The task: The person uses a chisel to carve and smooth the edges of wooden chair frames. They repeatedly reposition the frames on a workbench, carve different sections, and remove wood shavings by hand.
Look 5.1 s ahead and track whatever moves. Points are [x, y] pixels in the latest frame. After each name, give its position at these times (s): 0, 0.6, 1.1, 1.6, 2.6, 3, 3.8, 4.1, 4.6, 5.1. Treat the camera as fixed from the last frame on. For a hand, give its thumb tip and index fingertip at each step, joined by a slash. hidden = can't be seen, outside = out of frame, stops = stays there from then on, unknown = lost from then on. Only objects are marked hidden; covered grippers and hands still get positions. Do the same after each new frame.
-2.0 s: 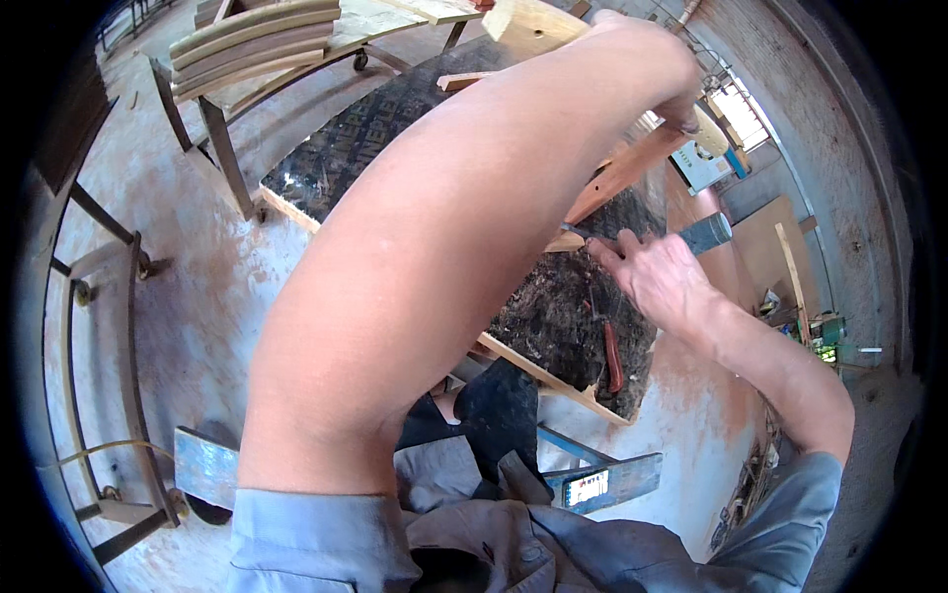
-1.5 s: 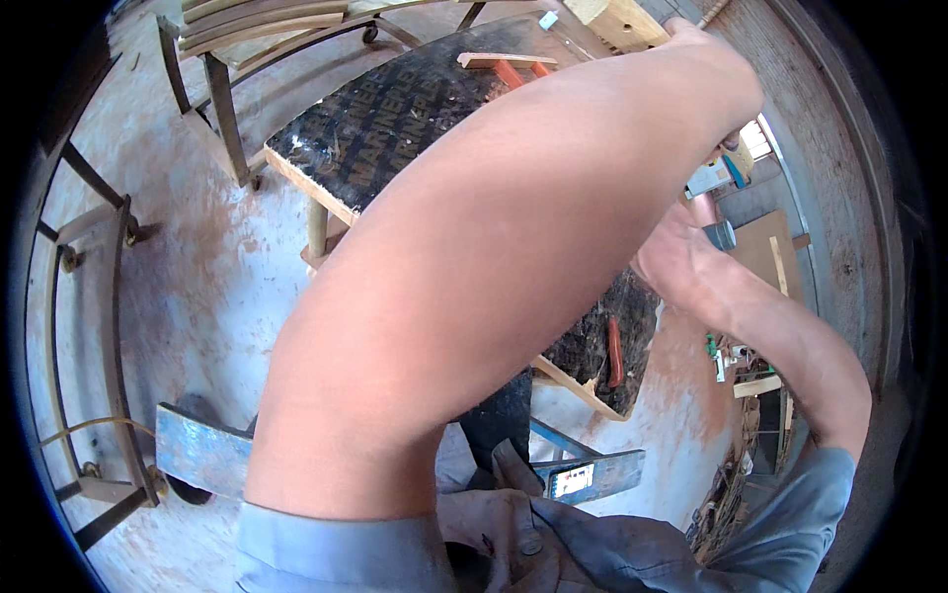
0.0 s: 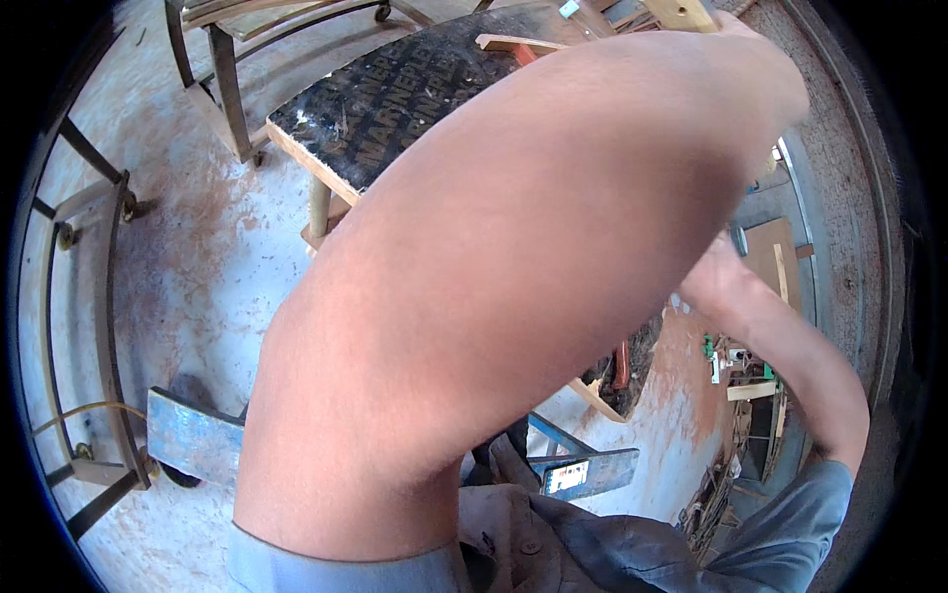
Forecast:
wooden chair frame with curved drilled rail: [681, 15] [668, 164] [688, 214] [668, 206] [655, 192] [653, 189] [637, 174] [652, 174] [661, 178] [643, 163]
slim metal carving chisel: hidden [610, 281] [590, 320] [584, 302] [579, 288] [586, 284] [578, 300] [566, 292] [562, 279] [563, 278]
left hand: [743, 149]/[710, 89] [701, 117]/[679, 69] [739, 174]/[674, 97] [754, 127]/[677, 69] [754, 115]/[674, 54] [753, 108]/[677, 56] [741, 86]/[665, 30] [747, 99]/[669, 50] [735, 131]/[669, 70] [715, 109]/[662, 53]
right hand: [652, 244]/[619, 215] [614, 317]/[621, 292] [603, 359]/[603, 331] [600, 351]/[603, 311] [594, 324]/[588, 295] [600, 321]/[593, 293] [565, 358]/[583, 316] [550, 346]/[569, 302] [546, 335]/[566, 290] [546, 337]/[568, 291]

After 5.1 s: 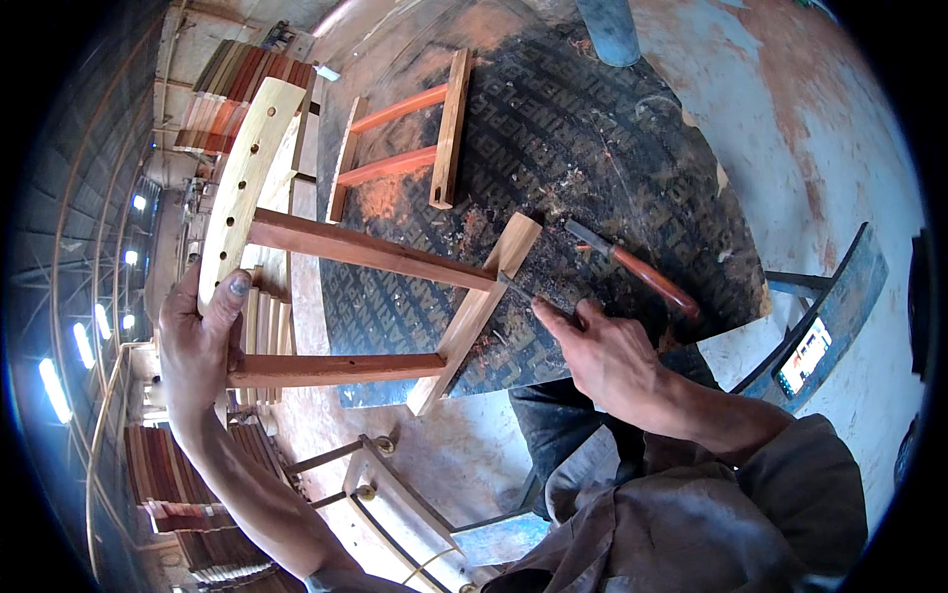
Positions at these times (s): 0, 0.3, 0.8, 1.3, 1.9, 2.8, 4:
slim metal carving chisel: [527, 295] [522, 292] [522, 292] [514, 285] [519, 285] [510, 298] [501, 279]
left hand: [241, 268]/[238, 277] [242, 271]/[238, 274] [242, 266]/[247, 275] [243, 259]/[245, 287] [250, 270]/[252, 291] [270, 256]/[260, 241] [259, 232]/[247, 227]
right hand: [574, 348]/[543, 299] [559, 342]/[531, 294] [552, 332]/[520, 287] [548, 321]/[516, 279] [551, 323]/[517, 280] [559, 337]/[528, 304] [543, 307]/[514, 282]

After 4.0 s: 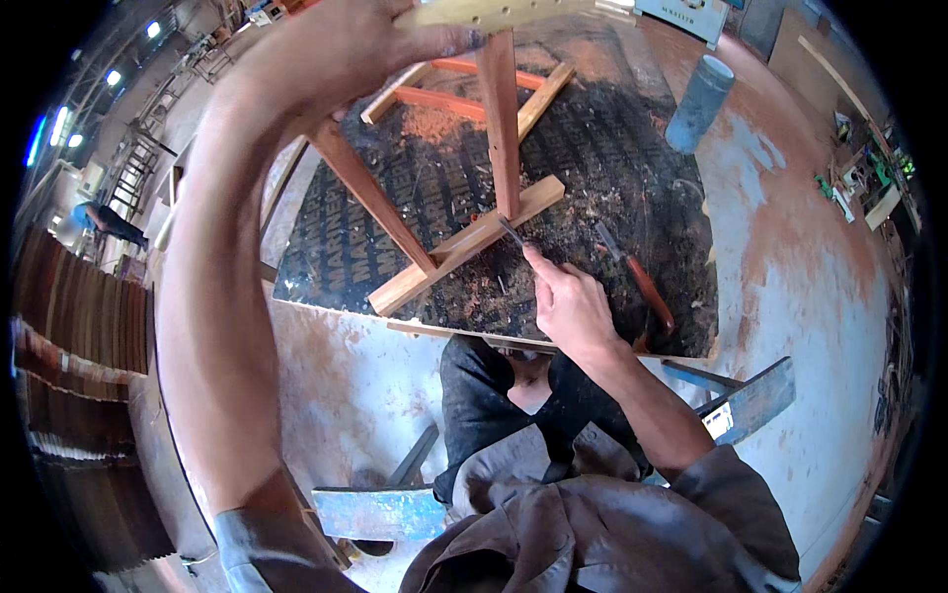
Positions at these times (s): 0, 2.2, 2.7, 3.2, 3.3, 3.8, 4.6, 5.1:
wooden chair frame with curved drilled rail: [499, 119] [483, 110] [525, 116] [501, 107] stops
slim metal carving chisel: [520, 240] [499, 230] [543, 244] [537, 232] [543, 236] [505, 203] [525, 223] [523, 223]
left hand: [479, 40]/[410, 36] [470, 43]/[463, 4] [519, 41]/outside [480, 24]/outside [472, 24]/outside [474, 27]/outside [473, 30]/outside [467, 26]/outside
right hand: [543, 281]/[530, 248] [522, 283]/[514, 240] [579, 299]/[558, 261] [573, 287]/[549, 246] [572, 284]/[548, 243] [547, 255]/[523, 215] [564, 266]/[542, 234] [555, 263]/[537, 229]

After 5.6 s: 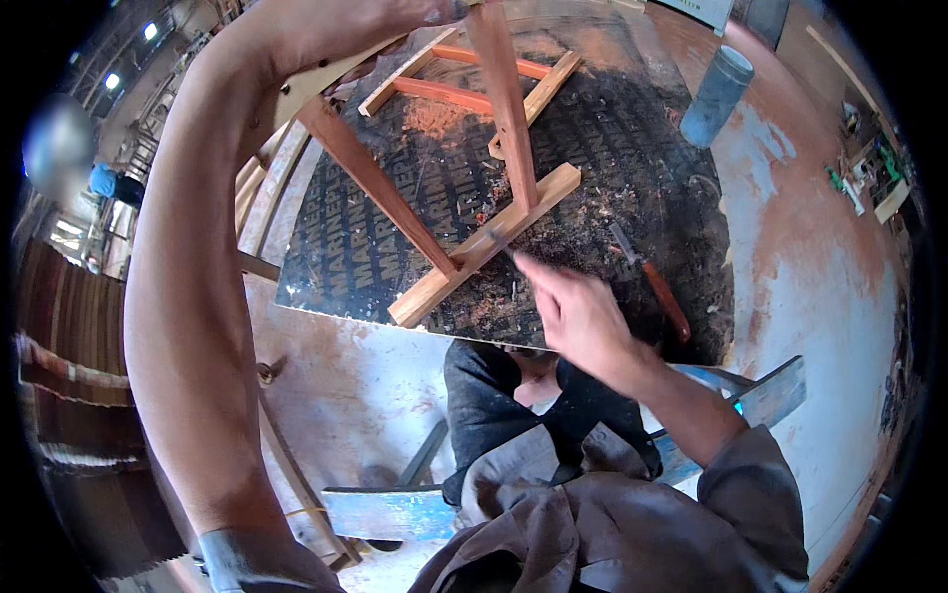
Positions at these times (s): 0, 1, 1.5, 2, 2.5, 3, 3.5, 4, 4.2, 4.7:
wooden chair frame with curved drilled rail: [505, 104] [499, 96] [507, 107] [509, 116] [506, 125] [505, 121] [508, 119] [534, 128] [571, 145] [570, 142]
slim metal carving chisel: [505, 248] [472, 284] [453, 307] [457, 295] [458, 294] [445, 280] [445, 281] [496, 295] [520, 292] [510, 283]
left hand: [467, 14]/outside [429, 8]/outside [449, 11]/outside [461, 5]/outside [474, 11]/outside [461, 1]/outside [466, 3]/outside [498, 31]/outside [523, 61]/outside [516, 50]/outside
right hand: [541, 288]/[521, 253] [493, 329]/[478, 288] [493, 364]/[472, 318] [490, 354]/[474, 310] [491, 350]/[475, 312] [477, 338]/[463, 296] [481, 336]/[465, 297] [538, 331]/[516, 293] [576, 319]/[547, 293] [566, 304]/[540, 284]

